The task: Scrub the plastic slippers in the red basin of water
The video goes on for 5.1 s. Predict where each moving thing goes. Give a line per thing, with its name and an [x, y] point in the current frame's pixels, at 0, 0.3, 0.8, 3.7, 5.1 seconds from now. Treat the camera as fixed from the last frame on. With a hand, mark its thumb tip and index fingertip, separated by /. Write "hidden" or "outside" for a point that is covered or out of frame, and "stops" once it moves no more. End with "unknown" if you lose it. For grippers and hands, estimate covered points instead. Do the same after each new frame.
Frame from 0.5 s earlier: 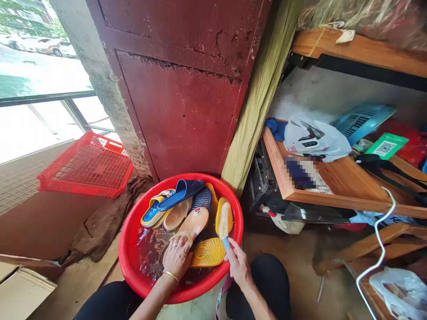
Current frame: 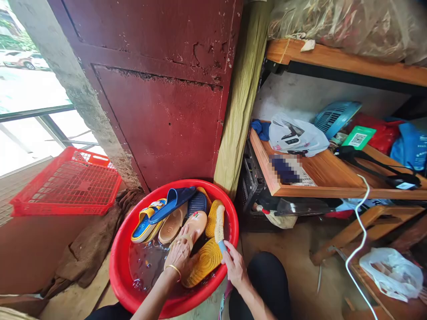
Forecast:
scrub brush with blue handle: [220, 229] [219, 228] [220, 230] [195, 231] [180, 251]
beige flip-flop with red decoration: [191, 232] [190, 228] [177, 229] [182, 248] [178, 245]
left hand: [193, 254]/[196, 237] [195, 240]/[195, 231] [173, 224]/[182, 217] [183, 261]/[173, 246] [163, 248]/[176, 246]
right hand: [225, 250]/[222, 244] [225, 250]/[222, 243] [226, 251]/[222, 243] [206, 258]/[202, 244] [203, 282]/[194, 264]

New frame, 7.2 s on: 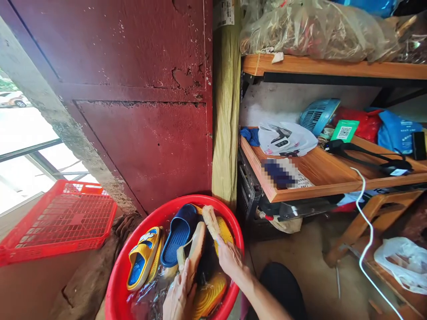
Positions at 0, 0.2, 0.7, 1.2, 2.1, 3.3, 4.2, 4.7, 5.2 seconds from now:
scrub brush with blue handle: hidden [206, 238] [211, 224] [221, 242] [205, 251] [215, 266] [229, 238] stops
beige flip-flop with red decoration: [193, 254] [193, 257] [194, 256] [198, 256] [195, 262] [195, 261] [195, 250] [152, 226] [153, 231]
left hand: [191, 280]/[191, 263] [193, 280]/[191, 263] [193, 278]/[181, 260] [195, 282]/[190, 262] [191, 281]/[193, 262] [191, 288]/[203, 276] [180, 263]/[186, 256] [158, 235]/[153, 231] [154, 258]/[152, 246]

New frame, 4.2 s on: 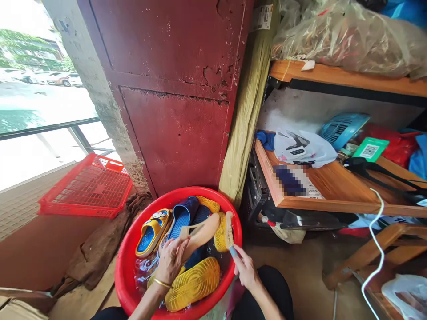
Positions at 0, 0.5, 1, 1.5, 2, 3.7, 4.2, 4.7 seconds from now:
scrub brush with blue handle: [230, 234] [232, 234] [231, 233] [227, 235] [220, 237] [216, 241] [216, 227] [215, 216]
beige flip-flop with red decoration: [198, 236] [163, 208] [163, 213] [166, 223] stops
yellow slide with green cartoon: [156, 276] [156, 276] [156, 276] [156, 276] [156, 298] [161, 302] [174, 263] [186, 226]
left hand: [183, 245]/[188, 241] [166, 217]/[162, 213] [160, 237]/[159, 227] [178, 256]/[171, 239] [164, 280]/[168, 256] [175, 279]/[170, 282] unknown
right hand: [235, 252]/[231, 247] [238, 256]/[235, 248] [235, 257]/[233, 245] [234, 257]/[231, 246] [233, 265]/[227, 248] [227, 263]/[224, 252] unknown

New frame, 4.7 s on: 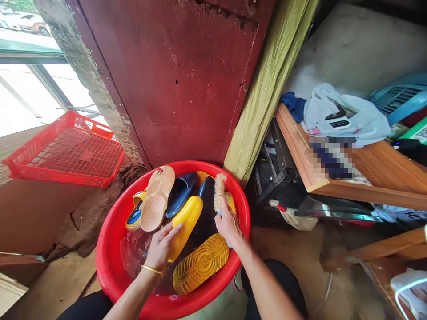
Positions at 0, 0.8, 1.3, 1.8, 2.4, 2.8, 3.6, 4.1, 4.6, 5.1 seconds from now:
scrub brush with blue handle: [220, 196] [204, 198] [198, 206] [182, 222] [217, 203] [202, 210] [195, 206] [188, 209] [208, 199] [198, 206]
yellow slide with green cartoon: [183, 228] [170, 242] [164, 249] [178, 243] [193, 240] [200, 240] [180, 236] [200, 228] [187, 234] [195, 258]
right hand: [220, 215]/[222, 198] [211, 225]/[202, 211] [210, 231]/[199, 217] [203, 243]/[190, 231] [221, 223]/[217, 210] [210, 238]/[204, 223] [206, 235]/[199, 218] [205, 235]/[195, 218] [213, 226]/[208, 210] [208, 234]/[200, 218]

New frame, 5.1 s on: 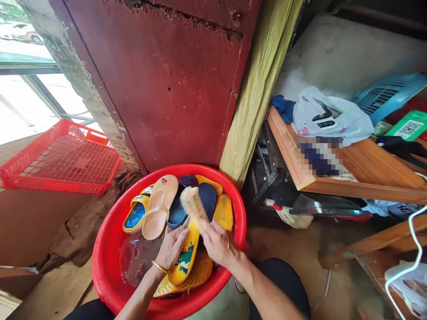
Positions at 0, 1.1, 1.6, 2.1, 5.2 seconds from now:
scrub brush with blue handle: [194, 208] [198, 204] [213, 204] [221, 205] [214, 196]
yellow slide with green cartoon: [185, 252] hidden [173, 254] [190, 238] [172, 219]
right hand: [204, 235]/[197, 219] [204, 235]/[197, 220] [206, 219]/[210, 206] [212, 208]/[216, 204] [198, 217]/[214, 198]

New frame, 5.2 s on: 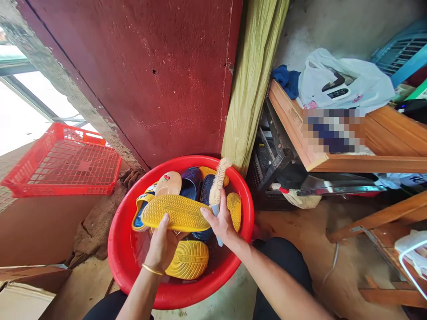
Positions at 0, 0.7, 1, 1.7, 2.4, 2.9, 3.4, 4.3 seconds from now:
scrub brush with blue handle: [218, 187] [212, 186] [218, 185] [217, 188] [187, 210] [218, 187] [190, 205] [204, 193]
yellow slide with green cartoon: [177, 213] [142, 211] stops
yellow clog with teal insole: [184, 260] [184, 260] [184, 260] [179, 262] [196, 228] [198, 229] [191, 238] [176, 217]
left hand: [169, 213]/[175, 207] [140, 211]/[129, 207] [163, 206]/[148, 195] [185, 267]/[191, 248] [196, 216]/[193, 213] [197, 218]/[191, 211] [190, 214]/[193, 208] [161, 209]/[174, 202]
right hand: [204, 208]/[218, 188] [216, 208]/[214, 191] [217, 205]/[221, 187] [221, 208]/[222, 189] [215, 224]/[203, 206] [223, 209]/[220, 193] [199, 234]/[199, 207] [212, 219]/[208, 201]

